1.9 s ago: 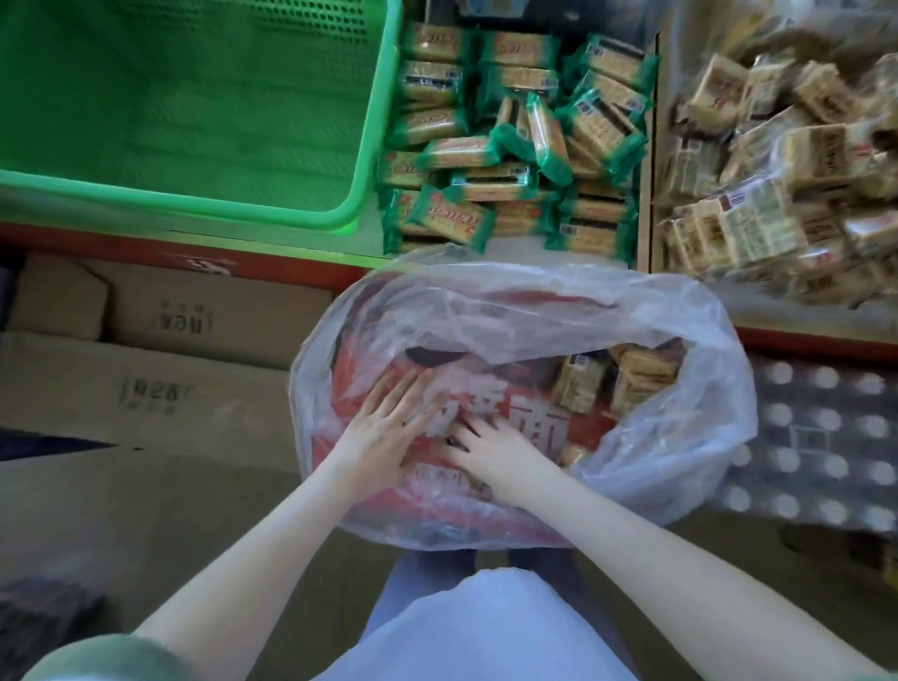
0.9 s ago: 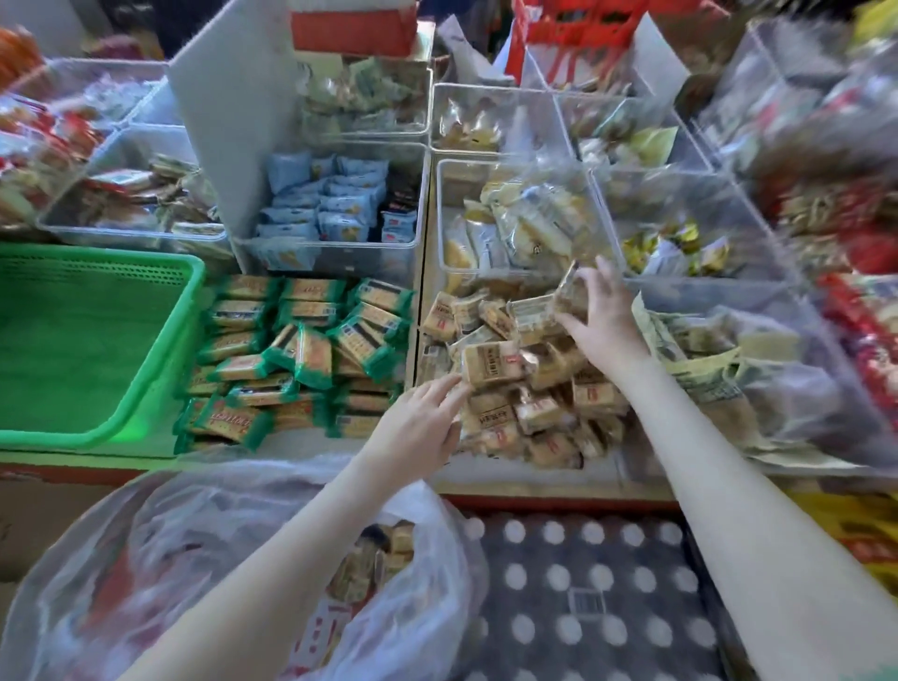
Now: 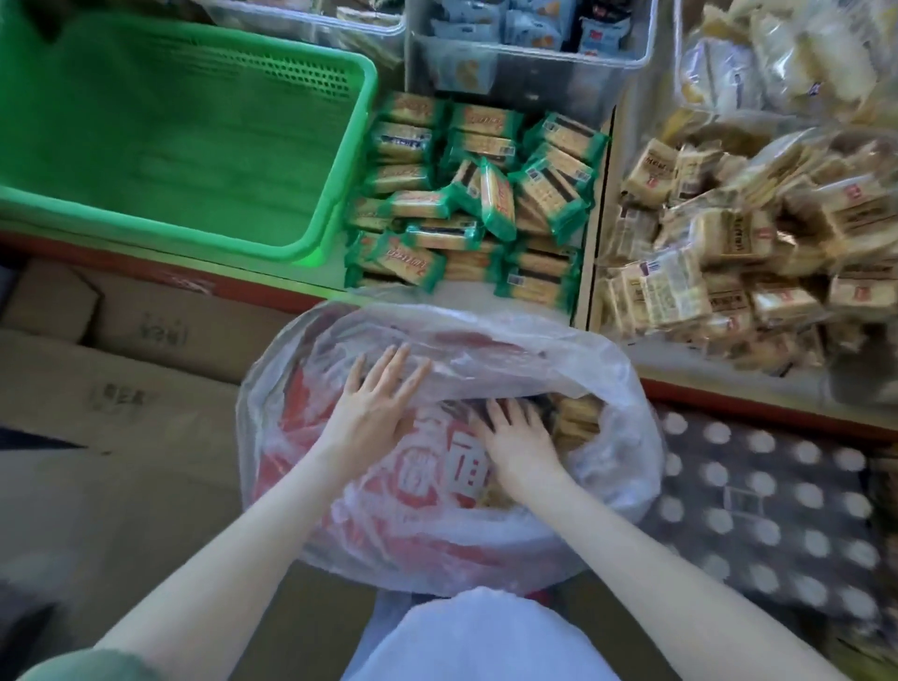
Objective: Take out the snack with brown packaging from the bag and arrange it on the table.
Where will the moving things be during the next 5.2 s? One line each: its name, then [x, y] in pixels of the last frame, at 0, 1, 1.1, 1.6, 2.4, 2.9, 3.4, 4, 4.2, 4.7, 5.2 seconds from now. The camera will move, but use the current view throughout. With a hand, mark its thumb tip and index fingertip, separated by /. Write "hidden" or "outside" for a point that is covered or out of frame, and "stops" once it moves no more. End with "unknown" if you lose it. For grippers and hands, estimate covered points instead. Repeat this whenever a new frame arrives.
translucent plastic bag: [449, 442] [431, 439] [431, 439] [431, 439] [442, 436] [439, 426] [433, 426] [433, 426] [433, 426] [417, 442] [388, 434]
brown snack packet: hidden [784, 255] [894, 197] [871, 159] [858, 155] [850, 153] stops
brown snack packet: hidden hidden hidden hidden [479, 527] [492, 455] [842, 234] [749, 241] [766, 242] stops
left hand: [401, 422]/[421, 359] [601, 336]/[613, 292] [630, 335]/[646, 297] [644, 342]/[648, 301] [407, 571]/[426, 478] [406, 486]/[415, 417] [651, 311]/[659, 264] [717, 295]/[704, 235] [665, 319]/[658, 256] [517, 461]/[532, 388] [458, 437]/[466, 359]
right hand: [503, 463]/[477, 404] [780, 262]/[867, 233] outside [827, 230]/outside [503, 525]/[462, 488] [521, 483]/[506, 441] [807, 266]/[886, 219] [748, 288]/[809, 199] [750, 301]/[814, 222] [559, 478]/[637, 421] [468, 452]/[476, 393]

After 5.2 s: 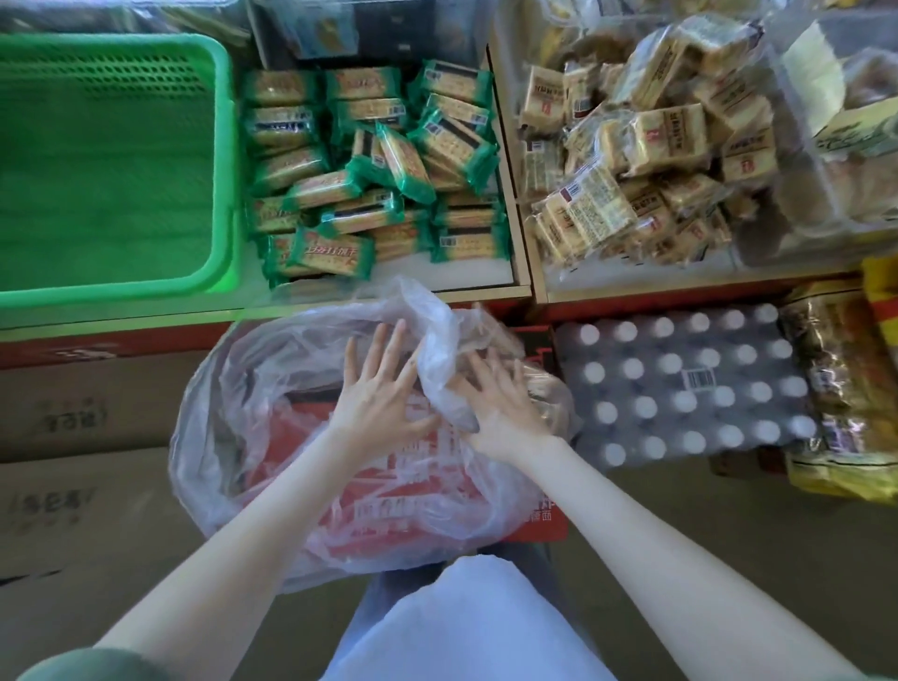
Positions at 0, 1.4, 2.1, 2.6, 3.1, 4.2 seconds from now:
translucent plastic bag: [372, 433] [400, 413] stops
brown snack packet: hidden [718, 200] [641, 77] stops
brown snack packet: hidden hidden hidden hidden [455, 378] outside
brown snack packet: [543, 98] [543, 98] [543, 98] [543, 98] [543, 98] [505, 96]
left hand: [445, 410]/[427, 332] [566, 231]/[553, 212] [656, 194]/[646, 131] [466, 358]/[470, 324] [399, 353]/[419, 308] [461, 149]/[453, 78]
right hand: [457, 421]/[446, 362] [705, 208]/[746, 176] [705, 96]/[733, 2] [516, 416]/[490, 371] [455, 403]/[435, 345] [528, 110]/[501, 37]

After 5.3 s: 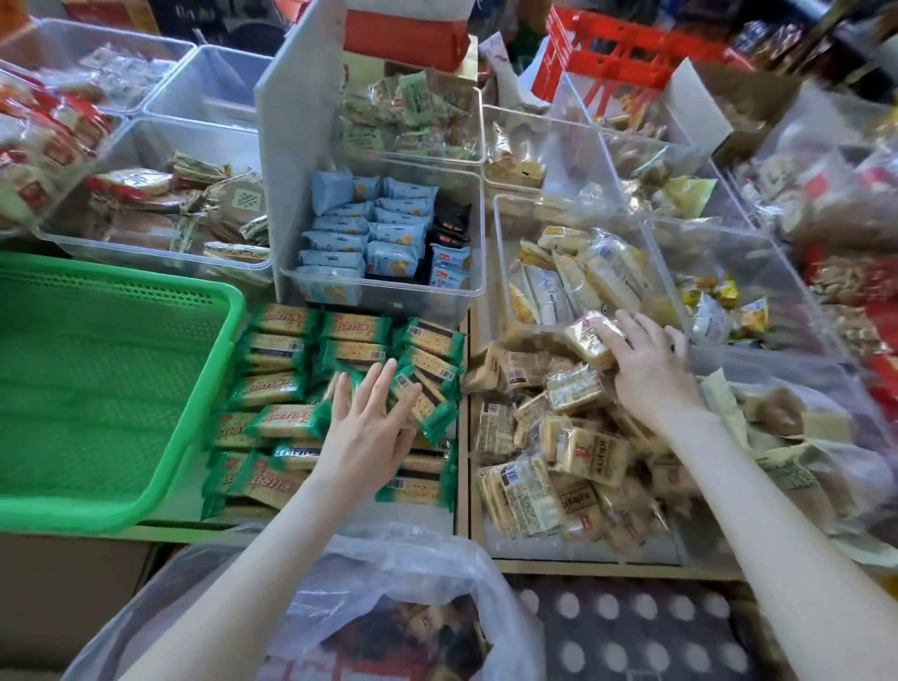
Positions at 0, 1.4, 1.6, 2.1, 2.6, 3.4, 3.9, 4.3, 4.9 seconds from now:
translucent plastic bag: [330, 611] [330, 611] [330, 611] [330, 611] outside outside outside stops
brown snack packet: hidden [390, 630] [472, 576] [620, 388] stops
brown snack packet: hidden hidden hidden hidden hidden hidden outside outside [674, 390]
left hand: [400, 434]/[407, 390] [339, 565]/[368, 525] [401, 549]/[429, 511] [453, 568]/[459, 525] outside outside/[299, 673] outside [326, 659]/[357, 606] [523, 509]/[535, 468]
right hand: [640, 371]/[603, 318] [415, 679]/[383, 615] [505, 616]/[474, 566] [620, 438]/[629, 384] outside/[502, 642] outside/[435, 624] outside/[234, 671] outside/[414, 658] [662, 411]/[680, 373]

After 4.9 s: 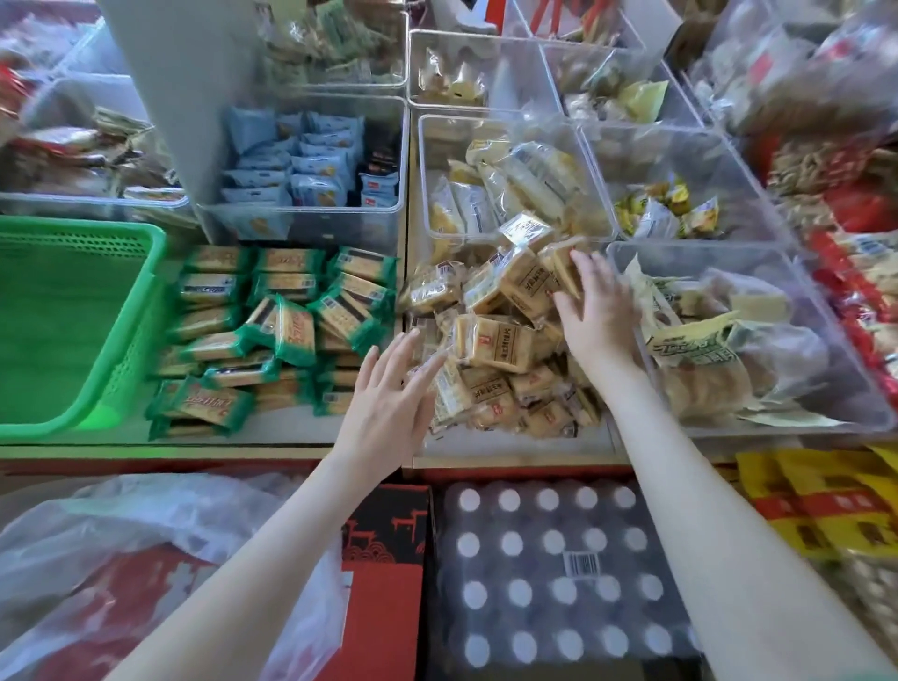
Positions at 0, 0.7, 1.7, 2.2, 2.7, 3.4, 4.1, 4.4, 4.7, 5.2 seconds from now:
translucent plastic bag: [161, 583] [161, 583] [161, 583] [161, 583] [161, 583] [141, 612] [147, 594] stops
brown snack packet: [567, 265] [549, 288] [549, 288] [549, 288] hidden hidden hidden hidden hidden hidden
brown snack packet: hidden hidden [266, 553] [300, 481] [567, 260] [568, 267] [568, 267] [568, 267] [568, 267] hidden
brown snack packet: hidden hidden [216, 606] [216, 606] hidden hidden [219, 600] [299, 485] [501, 326] [546, 239]
left hand: [424, 390]/[436, 354] [242, 510]/[259, 478] [211, 542]/[237, 503] [241, 494]/[274, 442] [434, 402]/[452, 364] [249, 509]/[268, 474] [133, 609]/[159, 543] [205, 525]/[223, 470] [359, 418]/[379, 379] [430, 351]/[441, 320]
right hand: [562, 291]/[579, 252] [287, 517]/[250, 484] [268, 591]/[262, 539] [289, 515]/[313, 448] [558, 281]/[576, 238] [302, 524]/[289, 503] [225, 626]/[209, 555] [274, 494]/[305, 471] [482, 335]/[514, 309] [534, 256]/[543, 221]

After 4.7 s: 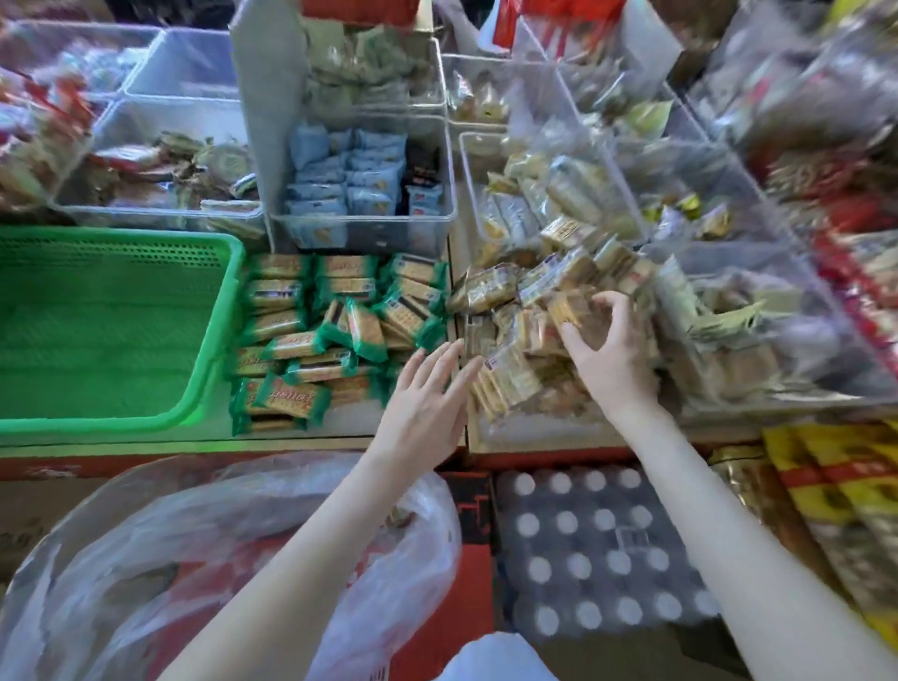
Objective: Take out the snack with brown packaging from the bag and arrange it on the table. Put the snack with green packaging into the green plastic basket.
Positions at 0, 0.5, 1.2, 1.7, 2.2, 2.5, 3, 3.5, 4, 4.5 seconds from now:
translucent plastic bag: [239, 569] [239, 569] [244, 594] [243, 621] [314, 593] [343, 542] stops
brown snack packet: [578, 315] [599, 241] [602, 237] [602, 237] [602, 237] [602, 237] [602, 237] hidden hidden hidden
brown snack packet: hidden hidden hidden [390, 523] [444, 523] [487, 444] [630, 234] [597, 235] stops
left hand: [459, 398]/[468, 365] [511, 340]/[514, 313] [333, 520]/[356, 485] [323, 533]/[335, 493] [385, 522]/[394, 480] [430, 435]/[440, 410] [518, 331]/[518, 308] [452, 353]/[456, 317] [149, 487]/[153, 432] [70, 476]/[70, 421]
right hand: [567, 322]/[592, 299] [594, 256]/[598, 225] [407, 528]/[392, 503] [410, 565]/[371, 513] [448, 545]/[455, 499] [484, 472]/[495, 428] [593, 246]/[612, 208] [554, 294]/[563, 243] [269, 435]/[281, 370] [269, 431]/[281, 373]

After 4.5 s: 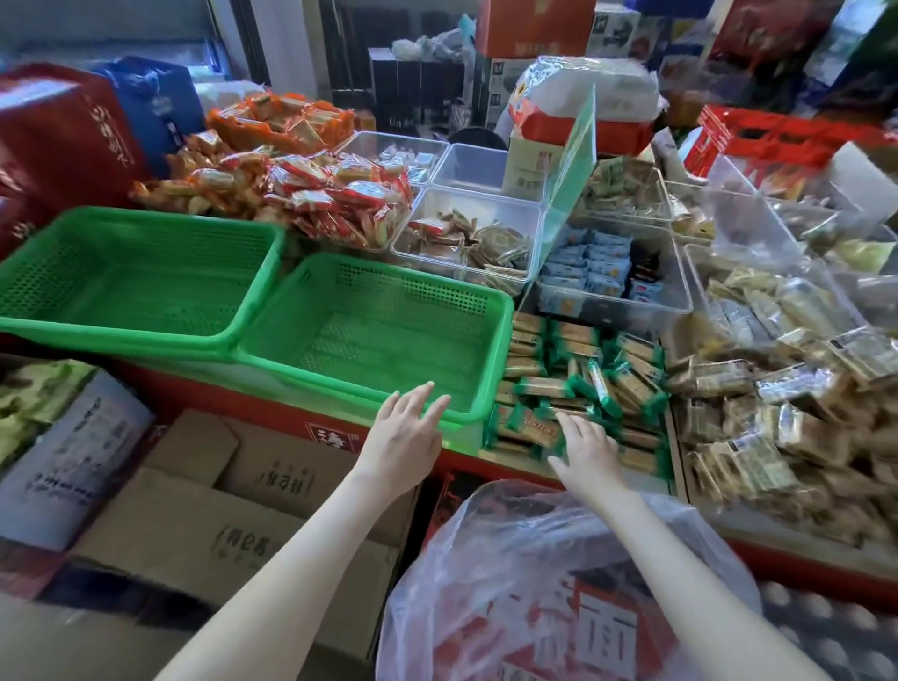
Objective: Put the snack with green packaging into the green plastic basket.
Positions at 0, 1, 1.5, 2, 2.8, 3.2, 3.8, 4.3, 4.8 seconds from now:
green cracker packet: [537, 427] [523, 420] [485, 367] [258, 371] [282, 352] [329, 351] [311, 361] stops
green cracker packet: [572, 414] [569, 410] [512, 388] [284, 386] [288, 350] [330, 348] [298, 357] stops
left hand: [429, 440]/[437, 401] [484, 434]/[491, 407] [475, 380]/[477, 384] [230, 365]/[243, 364] [264, 340]/[275, 345] [244, 348]/[249, 336] [246, 348]/[250, 321] [419, 369]/[424, 358] [541, 396]/[550, 356]
right hand: [549, 449]/[561, 406] [545, 441]/[546, 410] [482, 403]/[513, 364] [248, 346]/[288, 352] [283, 332]/[272, 338] [323, 339]/[323, 346] [300, 348]/[317, 361] [513, 364]/[521, 345] [587, 416]/[612, 385]

